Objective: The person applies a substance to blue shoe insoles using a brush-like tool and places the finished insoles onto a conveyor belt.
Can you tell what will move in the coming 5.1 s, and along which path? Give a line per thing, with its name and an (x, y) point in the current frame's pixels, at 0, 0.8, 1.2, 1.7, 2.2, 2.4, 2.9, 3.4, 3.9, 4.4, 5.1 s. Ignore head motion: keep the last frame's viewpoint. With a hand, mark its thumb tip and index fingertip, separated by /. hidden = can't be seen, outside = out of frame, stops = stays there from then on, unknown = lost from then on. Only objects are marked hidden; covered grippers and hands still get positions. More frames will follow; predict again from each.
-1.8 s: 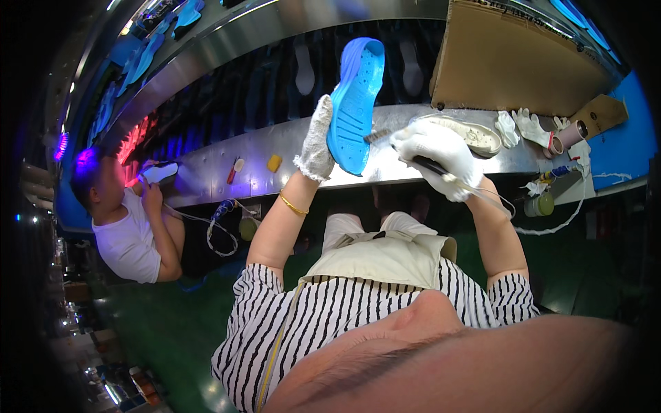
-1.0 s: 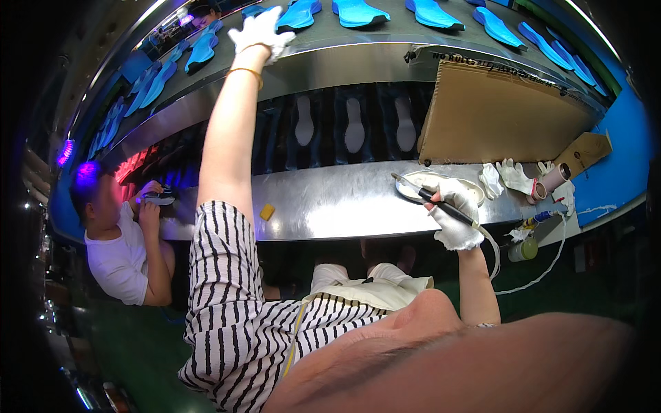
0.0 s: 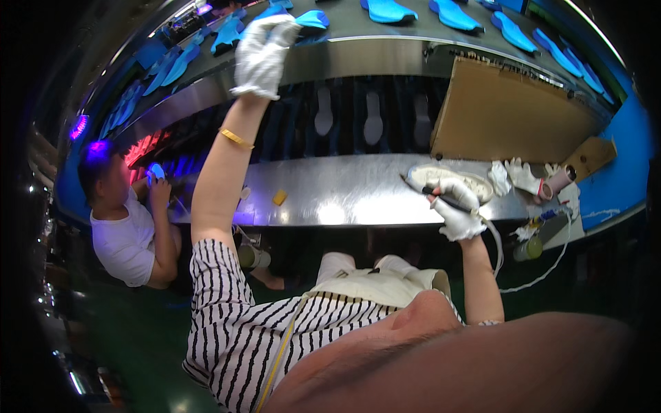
black-handled glue brush with hose: (438, 195) (404, 208) (390, 209) (386, 232) (402, 244) (402, 234) (388, 231) (395, 225) (405, 220) (409, 196) (422, 192)
blue shoe insole: (291, 22) (345, 244) (374, 232) (360, 235) (370, 242) (362, 216) (334, 180) (354, 176) (377, 178) (376, 179) (366, 203)
left hand: (284, 28)/(288, 23) (306, 197)/(361, 197) (331, 197)/(372, 185) (315, 193)/(365, 189) (340, 217)/(378, 216) (325, 202)/(376, 197) (284, 189)/(352, 157) (312, 180)/(368, 155) (369, 147)/(385, 162) (378, 144)/(386, 159) (346, 182)/(378, 180)
right hand: (432, 199)/(436, 194) (395, 210)/(398, 200) (382, 213)/(385, 201) (378, 240)/(379, 228) (396, 249)/(396, 241) (395, 241)/(396, 233) (382, 238)/(384, 227) (392, 235)/(390, 226) (400, 230)/(399, 220) (408, 210)/(407, 202) (414, 195)/(417, 185)

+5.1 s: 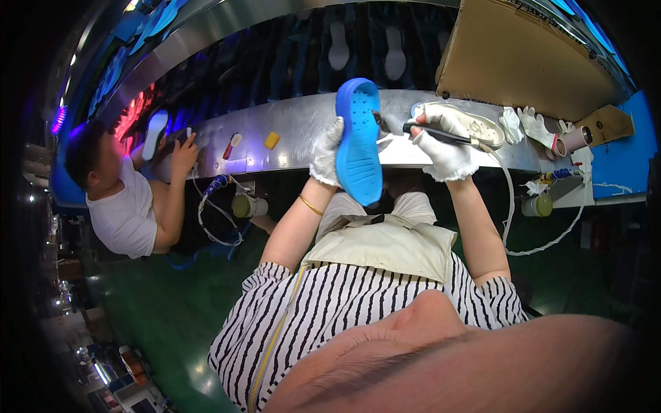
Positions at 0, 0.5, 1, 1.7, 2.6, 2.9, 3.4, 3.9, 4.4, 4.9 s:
black-handled glue brush with hose: (423, 129) (407, 143) (397, 167) (407, 160) (409, 188) (407, 164) (427, 157) (456, 121) (426, 142) (488, 133)
blue shoe insole: (358, 140) (377, 147) (354, 128) (359, 107) (363, 104) (396, 107) (414, 130) (406, 134) (384, 118) outside
left hand: (336, 118)/(373, 116) (341, 119)/(382, 115) (313, 108)/(362, 98) (315, 115)/(367, 95) (320, 94)/(375, 90) (362, 84)/(394, 97) (402, 103)/(416, 126) (383, 101)/(415, 120) (363, 93)/(393, 100) outside
right hand: (414, 132)/(418, 121) (399, 151)/(401, 136) (389, 171)/(388, 162) (397, 169)/(398, 160) (402, 197)/(400, 186) (403, 173)/(402, 161) (425, 168)/(420, 159) (455, 124)/(455, 117) (427, 150)/(426, 145) (483, 144)/(493, 138)

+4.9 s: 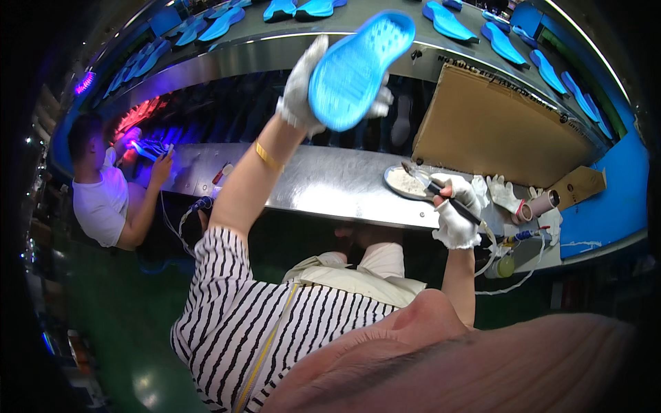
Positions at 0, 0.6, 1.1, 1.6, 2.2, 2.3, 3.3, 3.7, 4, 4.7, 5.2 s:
black-handled glue brush with hose: (439, 190) (445, 195) (430, 192) (414, 184) (397, 180) (393, 181) (356, 182) (342, 202) (334, 219) (343, 223) (348, 210)
blue shoe insole: (360, 70) (319, 2) (319, 4) (319, 4) hidden hidden hidden hidden hidden hidden hidden
blue shoe insole: hidden (276, 7) (275, 12) (295, 13) (233, 26) (225, 33) (325, 209) (323, 211) (317, 212) (307, 180) (287, 158)
left hand: (326, 40)/(382, 56) (324, 18)/outside (272, 24)/(263, 27) (310, 25)/(313, 16) outside (214, 0)/(229, 1) (297, 178)/(339, 173) (298, 176)/(337, 177) (292, 173)/(339, 179) (275, 175)/(335, 166) (250, 162)/(321, 137)
right hand: (434, 200)/(442, 194) (440, 201)/(448, 195) (427, 199)/(434, 191) (420, 192)/(425, 186) (403, 189)/(407, 182) (402, 189)/(406, 182) (346, 190)/(352, 179) (338, 209)/(341, 196) (334, 227)/(334, 215) (339, 228)/(342, 221) (344, 219)/(347, 209)

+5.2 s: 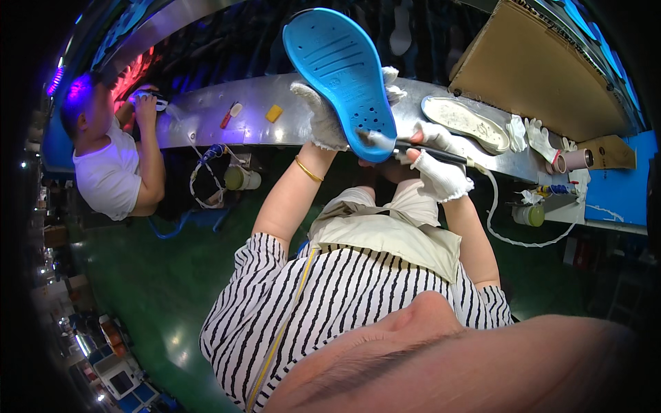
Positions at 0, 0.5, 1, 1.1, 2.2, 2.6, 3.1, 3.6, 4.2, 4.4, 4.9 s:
black-handled glue brush with hose: (411, 148) (412, 147) (413, 146) (422, 142) (436, 126) (418, 150) (414, 166) (449, 147) (426, 164) (439, 151) (426, 168)
blue shoe insole: (346, 85) (396, 99) (386, 105) (386, 107) (396, 147) (390, 132) (375, 119) (397, 104) (401, 73) stops
left hand: (284, 91)/(375, 60) (375, 74)/(404, 87) (398, 67)/(402, 87) (398, 66)/(403, 87) (377, 108)/(412, 111) (360, 98)/(406, 102) (338, 90)/(390, 92) (342, 92)/(413, 92) (358, 77)/(410, 68) (358, 71)/(418, 69) (358, 58)/(419, 66)
right hand: (407, 158)/(409, 146) (411, 161)/(411, 152) (406, 155)/(405, 139) (416, 151)/(415, 137) (425, 132)/(430, 121) (411, 155)/(414, 138) (404, 177)/(405, 165) (441, 149)/(444, 141) (419, 169)/(422, 161) (431, 160)/(434, 152) (422, 172)/(424, 163)

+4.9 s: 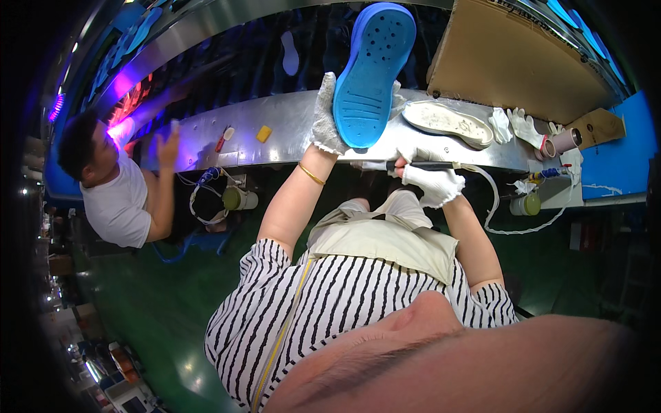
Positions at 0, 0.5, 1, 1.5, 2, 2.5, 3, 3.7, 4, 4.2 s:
black-handled glue brush with hose: (403, 165) (387, 148) (417, 145) (434, 103) (438, 133) (462, 127) (459, 127) (446, 127) (432, 135) (429, 140)
blue shoe insole: (371, 77) (385, 99) (392, 121) (382, 120) (366, 85) outside stops
blue shoe insole: hidden hidden hidden hidden hidden outside outside outside (306, 161) (326, 175)
left hand: (324, 72)/(383, 71) (359, 76)/(384, 94) (381, 89)/(400, 114) (352, 98)/(389, 107) (330, 66)/(369, 72) outside outside outside (272, 61)/(284, 102) (295, 110)/(337, 119)
right hand: (399, 170)/(400, 161) (388, 159)/(386, 149) (415, 154)/(413, 145) (431, 111)/(432, 103) (433, 139)/(437, 133) (453, 130)/(459, 125) (447, 130)/(454, 123) (442, 133)/(447, 126) (418, 139)/(423, 131) (418, 143)/(424, 135)

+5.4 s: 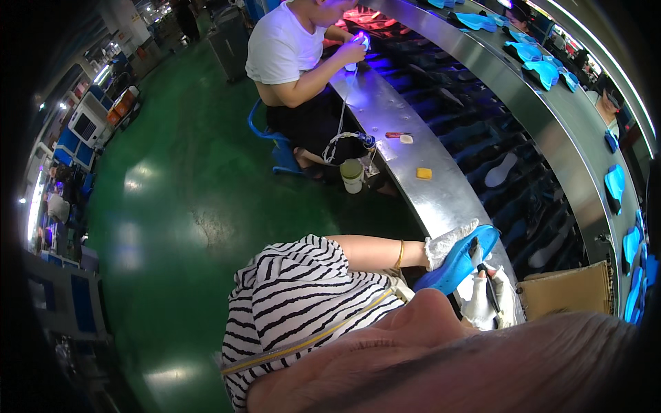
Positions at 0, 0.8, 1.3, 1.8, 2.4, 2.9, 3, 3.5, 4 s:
black-handled glue brush with hose: (484, 277) (475, 288) (478, 287) (478, 294) (482, 303) (508, 320) (511, 320) (510, 300) (477, 294)
blue shoe insole: (459, 262) (476, 246) (488, 215) (508, 248) (497, 257) (532, 242) (516, 233) (478, 284) (477, 259)
left hand: (472, 221)/(488, 249) (465, 215)/(487, 258) (459, 187)/(508, 221) (502, 228)/(512, 245) (524, 252)/(512, 257) (537, 209)/(537, 235) (525, 187)/(536, 225) (495, 252)/(502, 276) (486, 223)/(497, 250)
right hand: (478, 275)/(488, 272) (469, 286)/(476, 286) (468, 287)/(477, 284) (473, 298)/(478, 291) (476, 303)/(483, 300) (500, 320)/(506, 319) (504, 318)/(510, 318) (503, 296)/(512, 293) (471, 290)/(482, 284)

